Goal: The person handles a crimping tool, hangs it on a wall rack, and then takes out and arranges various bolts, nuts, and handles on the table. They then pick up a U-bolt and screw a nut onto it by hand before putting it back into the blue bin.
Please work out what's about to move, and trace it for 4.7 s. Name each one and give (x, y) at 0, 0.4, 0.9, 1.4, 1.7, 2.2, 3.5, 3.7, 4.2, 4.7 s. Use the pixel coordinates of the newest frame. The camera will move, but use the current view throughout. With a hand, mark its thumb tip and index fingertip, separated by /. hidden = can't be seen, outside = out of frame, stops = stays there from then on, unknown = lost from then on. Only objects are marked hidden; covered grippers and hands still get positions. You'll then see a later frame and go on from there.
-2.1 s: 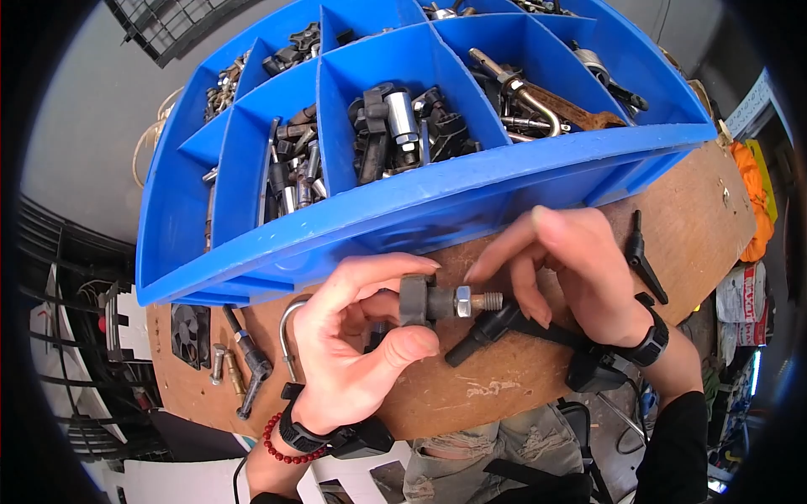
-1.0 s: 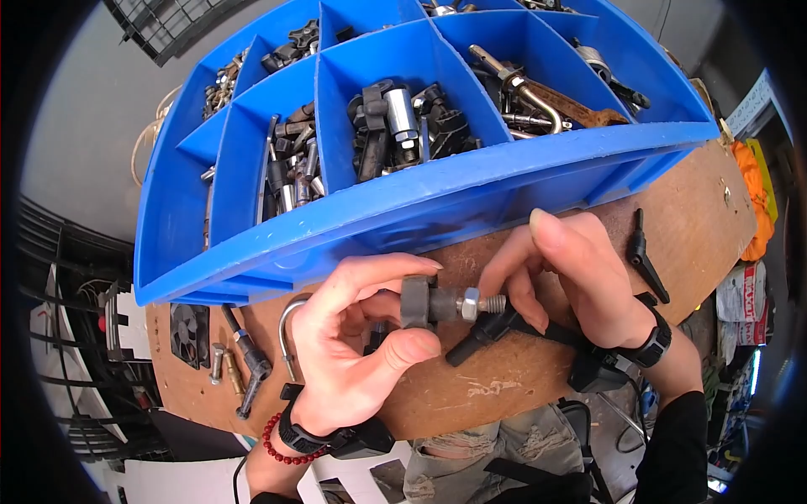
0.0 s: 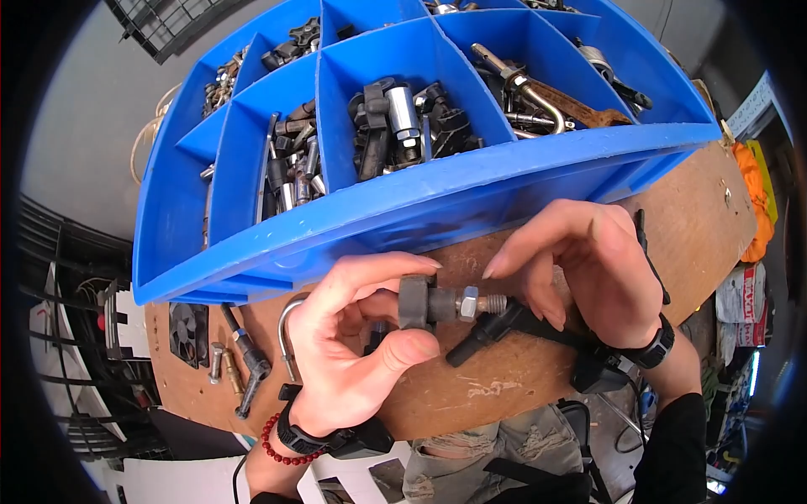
right hand: (596, 198)/(493, 277) (595, 198)/(490, 281) (592, 205)/(491, 286) (573, 207)/(490, 291) (579, 205)/(490, 295) (579, 205)/(488, 292) (567, 226)/(488, 304) (594, 206)/(493, 291) (600, 208)/(492, 296) (593, 216)/(490, 304)

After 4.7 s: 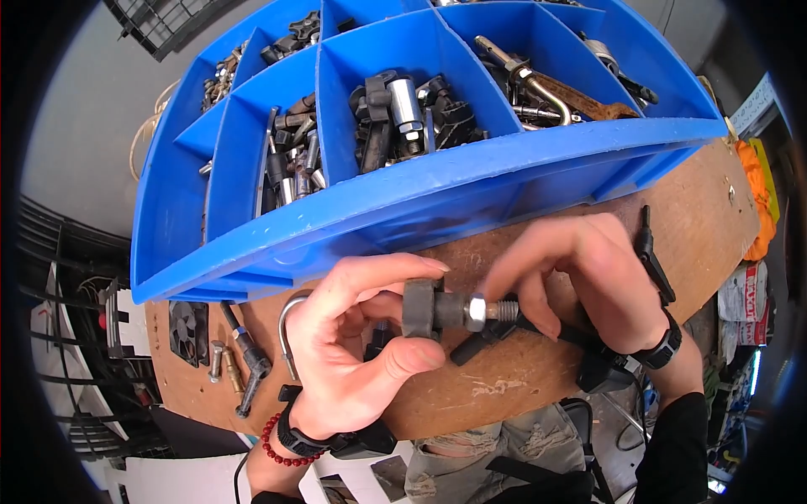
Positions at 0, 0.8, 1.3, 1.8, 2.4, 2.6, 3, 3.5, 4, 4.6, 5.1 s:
right hand: (607, 210)/(497, 302) (627, 216)/(494, 294) (595, 196)/(492, 299) (619, 184)/(499, 291) (605, 199)/(498, 300) (622, 184)/(501, 293) (613, 184)/(492, 288) (586, 195)/(492, 302) (617, 190)/(492, 280) (612, 188)/(489, 304) (620, 176)/(489, 294)

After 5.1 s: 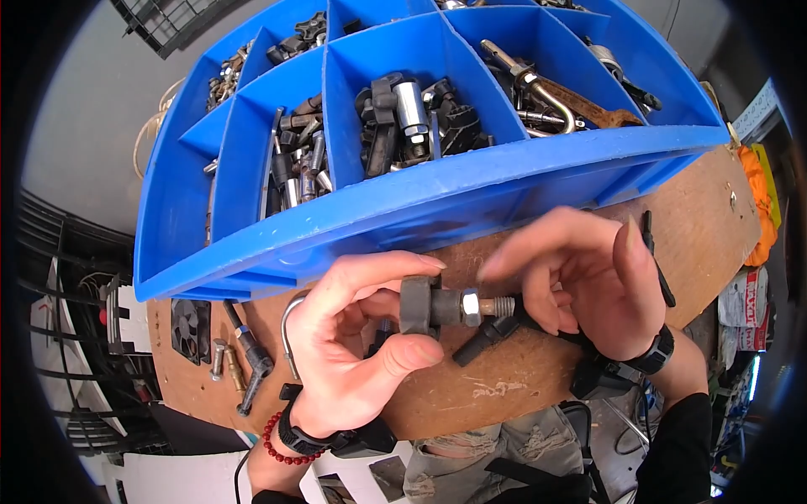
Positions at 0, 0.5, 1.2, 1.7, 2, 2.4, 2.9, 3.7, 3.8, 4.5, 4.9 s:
silver hex nut: (470, 306) (471, 308) (477, 314) (472, 310) (476, 317) (483, 319) (479, 314) (472, 315) stops
left hand: (440, 352)/(405, 252) (441, 354)/(405, 254) (441, 359)/(406, 257) (448, 359)/(409, 258) (454, 365)/(419, 267) stops
right hand: (622, 184)/(491, 297) (614, 194)/(486, 293) (629, 197)/(494, 300) (631, 193)/(497, 294) (621, 193)/(494, 310) (607, 202)/(486, 299) (612, 190)/(492, 303) (625, 194)/(494, 295) (632, 194)/(497, 302) stops

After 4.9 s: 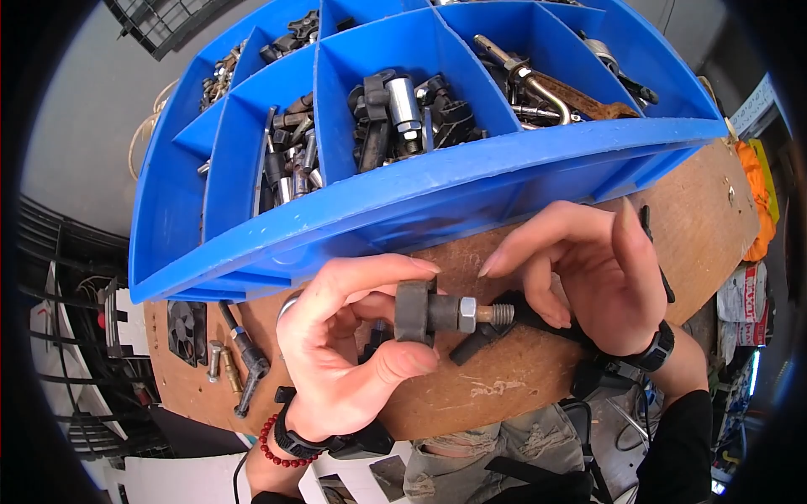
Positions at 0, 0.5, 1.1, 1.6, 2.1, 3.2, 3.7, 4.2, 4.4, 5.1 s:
left hand: (446, 363)/(411, 264) (449, 363)/(410, 262) (447, 361)/(409, 262) (446, 360)/(408, 261) (447, 363)/(409, 263) (447, 365)/(408, 262) (448, 367)/(409, 261) (447, 364)/(408, 263) (446, 364)/(408, 262) (455, 353)/(429, 267)
right hand: (631, 181)/(497, 302) (631, 179)/(493, 300) (591, 200)/(488, 310) (652, 191)/(503, 301) (610, 197)/(484, 301) (625, 184)/(490, 286) (633, 182)/(494, 281) (625, 196)/(489, 281) (597, 219)/(485, 315) (493, 315)/(480, 333)

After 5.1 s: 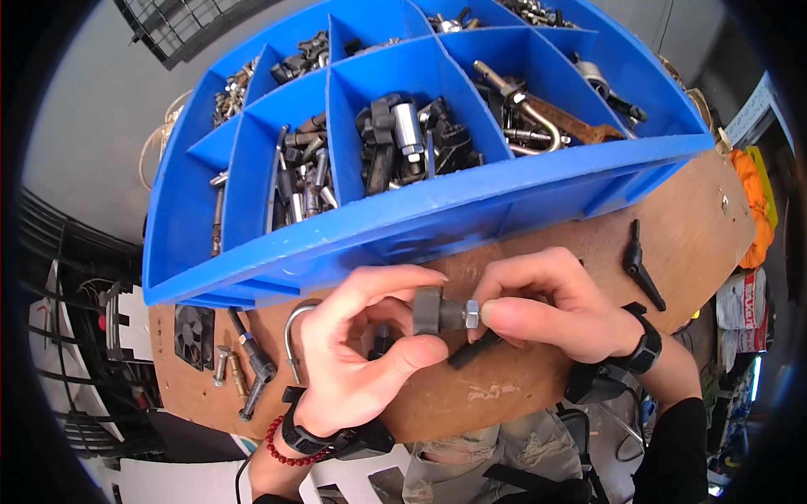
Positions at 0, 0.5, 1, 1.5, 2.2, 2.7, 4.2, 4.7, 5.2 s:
black star knob bolt: (451, 314) (460, 329) (472, 304) hidden hidden hidden hidden hidden hidden
medium black clamping handle: hidden hidden hidden (598, 323) (598, 323) (598, 323) (503, 442) (510, 427) (515, 460)
left hand: (451, 352)/(430, 277) (450, 337)/(465, 293) (405, 292)/(445, 303) (410, 311)/(446, 316) (449, 313)/(464, 310) (529, 392)/(520, 341) (519, 477)/(539, 472) (504, 475)/(529, 467) (493, 490)/(484, 462)
right hand: (484, 318)/(474, 336) (468, 332)/(480, 347) (473, 289)/(491, 313) outside (516, 469)/(521, 467) (513, 482)/(518, 480) (534, 472)/(523, 469) (532, 450)/(511, 463) (495, 487)/(489, 480)

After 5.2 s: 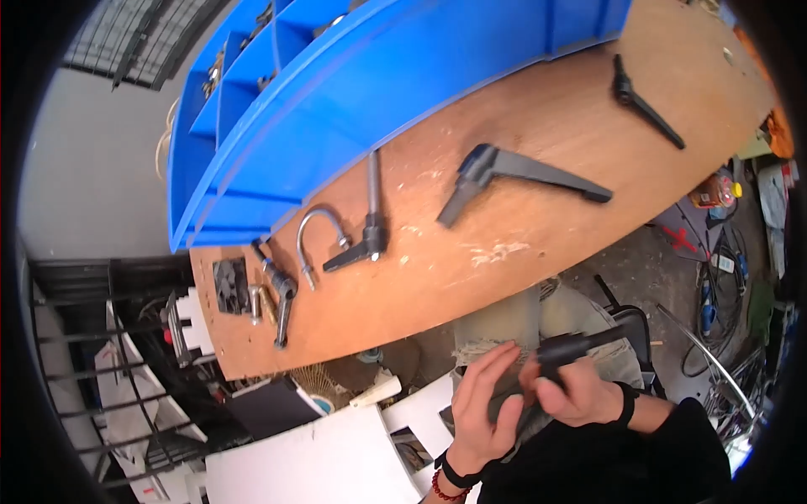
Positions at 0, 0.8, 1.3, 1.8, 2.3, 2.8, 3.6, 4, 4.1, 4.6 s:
large black clamping handle: (509, 166) (509, 166) (502, 160) (533, 21) outside stops
medium black clamping handle: (555, 354) (420, 354) (483, 363) (518, 363) (550, 380) (437, 283) (351, 19) stops
black handle with long steel stud: (375, 227) (375, 227) (375, 227) (375, 227) (375, 227) (375, 227) (375, 227) (395, 221) (415, 213) (189, 203)
left hand: (526, 389)/(512, 352) (444, 409)/(418, 369) (503, 408)/(479, 383) (517, 430)/(498, 409) (539, 457)/(523, 433) (443, 377)/(418, 351) (393, 258)/(356, 236) (390, 252)/(372, 238) (403, 250)/(387, 238) (132, 272)/(157, 247)
right hand: (530, 386)/(525, 379) (583, 354)/(595, 318) (530, 184)/(552, 156) outside/(595, 3) outside (643, 108)/(666, 102) (654, 88)/(666, 95) stops

